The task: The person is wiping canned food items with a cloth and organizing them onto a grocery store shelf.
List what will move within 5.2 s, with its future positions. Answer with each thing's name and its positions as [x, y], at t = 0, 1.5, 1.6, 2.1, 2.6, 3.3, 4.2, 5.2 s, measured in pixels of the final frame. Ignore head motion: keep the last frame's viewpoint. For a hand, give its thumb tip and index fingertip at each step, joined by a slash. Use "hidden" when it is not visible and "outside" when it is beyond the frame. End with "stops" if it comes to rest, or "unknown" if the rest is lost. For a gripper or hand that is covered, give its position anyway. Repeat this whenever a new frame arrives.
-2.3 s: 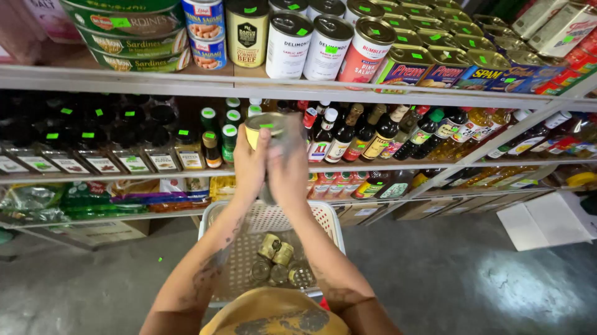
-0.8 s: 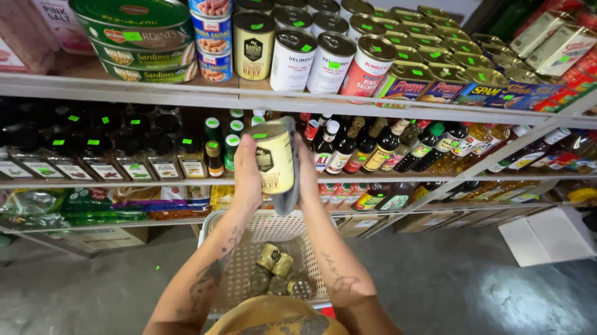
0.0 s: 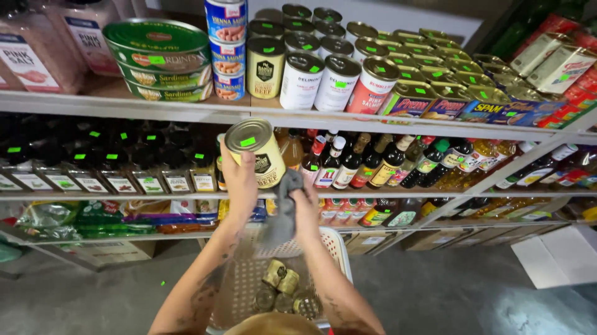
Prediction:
gray cloth: [283, 212] [285, 110] [284, 114] [282, 117] [279, 115] [278, 120] [290, 144] [291, 142]
cream corned beef can: [257, 154] [264, 78] [263, 77] [263, 73] [261, 70] [263, 69] [262, 63] [261, 52]
left hand: [249, 149]/[226, 133] [263, 103]/[244, 82] [264, 102]/[244, 87] [266, 101]/[248, 93] [263, 97]/[249, 93] [252, 99]/[253, 93] [264, 85]/[259, 92] [263, 69]/[256, 96]
right hand: [290, 188]/[293, 176] [269, 107]/[286, 101] [273, 108]/[284, 106] [271, 108]/[280, 92] [269, 107]/[279, 92] [267, 113]/[277, 91] [270, 103]/[276, 88] [274, 103]/[276, 81]

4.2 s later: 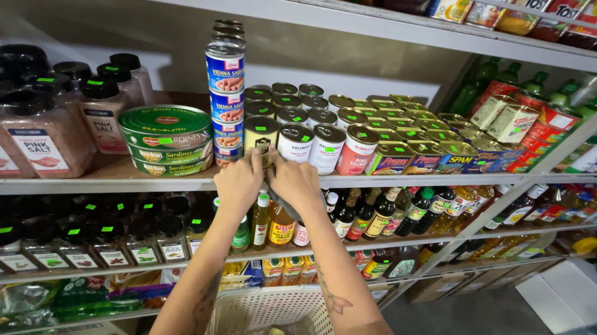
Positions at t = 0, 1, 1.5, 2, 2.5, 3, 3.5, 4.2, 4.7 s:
gray cloth: [287, 205] [288, 202] [286, 205] [289, 310] outside [292, 326] [280, 248] [267, 225] [298, 268]
cream corned beef can: [260, 139] [260, 131] [261, 134] hidden hidden hidden [250, 111] stops
cream corned beef can: hidden hidden hidden [279, 333] outside [265, 318] [269, 252] [254, 210] [250, 240]
left hand: [260, 152]/[255, 157] [259, 141]/[252, 162] [259, 146]/[251, 169] [281, 280]/[278, 277] outside/[270, 333] [269, 334]/[262, 312] [257, 237]/[270, 237] [253, 201]/[250, 193] [227, 207]/[238, 213]
right hand: [267, 169]/[271, 154] [270, 169]/[271, 148] [275, 171]/[273, 149] [277, 287]/[279, 285] outside/[277, 328] [289, 301]/[294, 301] [276, 235]/[273, 208] [246, 239]/[250, 212] [303, 221]/[300, 219]

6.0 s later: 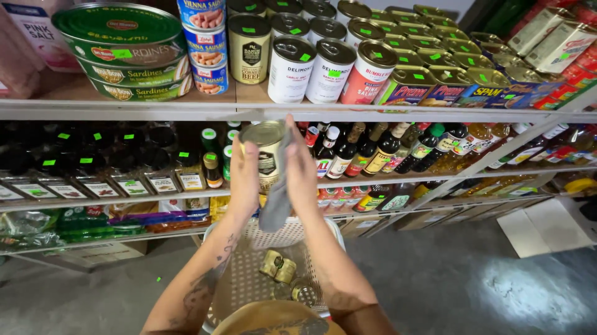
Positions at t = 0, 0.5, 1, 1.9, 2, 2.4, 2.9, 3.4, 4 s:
gray cloth: [278, 191] [286, 196] [284, 154] [280, 187] [270, 151] [279, 173] [274, 168] [280, 167] [275, 175]
cream corned beef can: [264, 154] [262, 155] [264, 163] [264, 163] [256, 156] [265, 145] [255, 161] stops
left hand: [253, 140]/[240, 131] [252, 153]/[239, 135] [289, 187]/[259, 136] [254, 140]/[243, 137] [250, 134]/[243, 128] [285, 148]/[252, 121] [237, 137]/[250, 146] [256, 135]/[240, 139] [237, 140]/[248, 131]
right hand: [291, 145]/[287, 120] [306, 138]/[298, 133] [281, 136]/[277, 126] [287, 160]/[299, 157] [259, 168]/[259, 140] [285, 143]/[296, 133] [268, 155]/[282, 128] [277, 139]/[288, 109] [271, 143]/[282, 136]

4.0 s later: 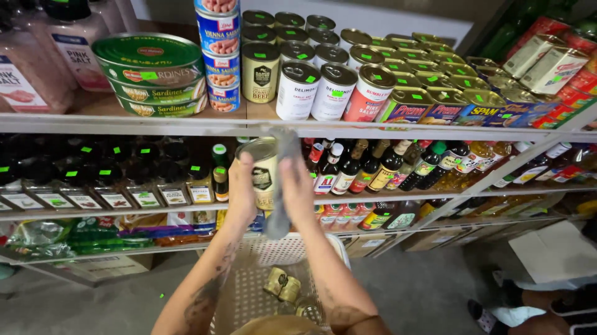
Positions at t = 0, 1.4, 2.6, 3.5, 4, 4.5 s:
gray cloth: [282, 186] [284, 192] [291, 159] [292, 172] [292, 132] [280, 123]
cream corned beef can: [262, 173] [270, 158] [271, 169] [252, 157] [273, 62] [259, 75]
left hand: [247, 154]/[257, 146] [282, 155]/[257, 141] [295, 195]/[266, 145] [247, 138]/[231, 134] [287, 106]/[256, 27] [270, 106]/[241, 65]
right hand: [278, 156]/[289, 150] [282, 152]/[299, 133] [283, 156]/[286, 145] [294, 162]/[293, 147] [275, 102]/[306, 69] [268, 112]/[287, 96]

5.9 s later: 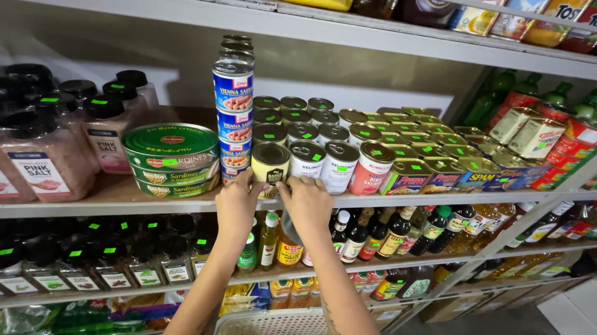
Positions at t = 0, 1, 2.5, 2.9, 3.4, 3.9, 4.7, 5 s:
gray cloth: [290, 226] [287, 231] [291, 228] [291, 227] [291, 227] [292, 227] [309, 334] outside
cream corned beef can: [271, 167] [268, 167] [268, 156] [269, 154] [271, 154] [271, 153] hidden hidden
left hand: [269, 187]/[252, 174] [262, 182]/[256, 179] [268, 180]/[265, 177] [265, 178]/[265, 178] [270, 180]/[263, 171] [264, 190]/[262, 165] [299, 315]/[300, 296] outside
right hand: [279, 186]/[289, 186] [277, 187]/[282, 175] [277, 185]/[281, 170] [278, 184]/[279, 168] [276, 185]/[282, 166] [282, 187]/[284, 167] [304, 306]/[303, 306] [308, 333]/outside

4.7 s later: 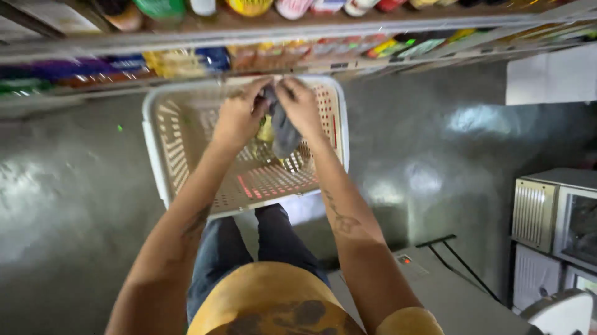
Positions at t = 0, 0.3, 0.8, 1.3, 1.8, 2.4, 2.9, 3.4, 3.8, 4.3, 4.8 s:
gray cloth: [283, 126] [288, 135] [254, 131] [294, 102] [335, 10] outside [330, 62] [183, 11] [264, 86] [260, 108] [229, 96]
cream corned beef can: [265, 130] [265, 130] [240, 108] [264, 31] hidden hidden hidden hidden hidden hidden hidden
left hand: [268, 102]/[272, 77] [245, 120]/[247, 120] [241, 125]/[229, 118] [258, 124]/[247, 82] [279, 93]/outside [163, 128]/outside [187, 111]/outside unknown
right hand: [277, 90]/[275, 89] [280, 109]/[290, 111] [248, 112]/[255, 107] [303, 101]/[304, 85] outside unknown

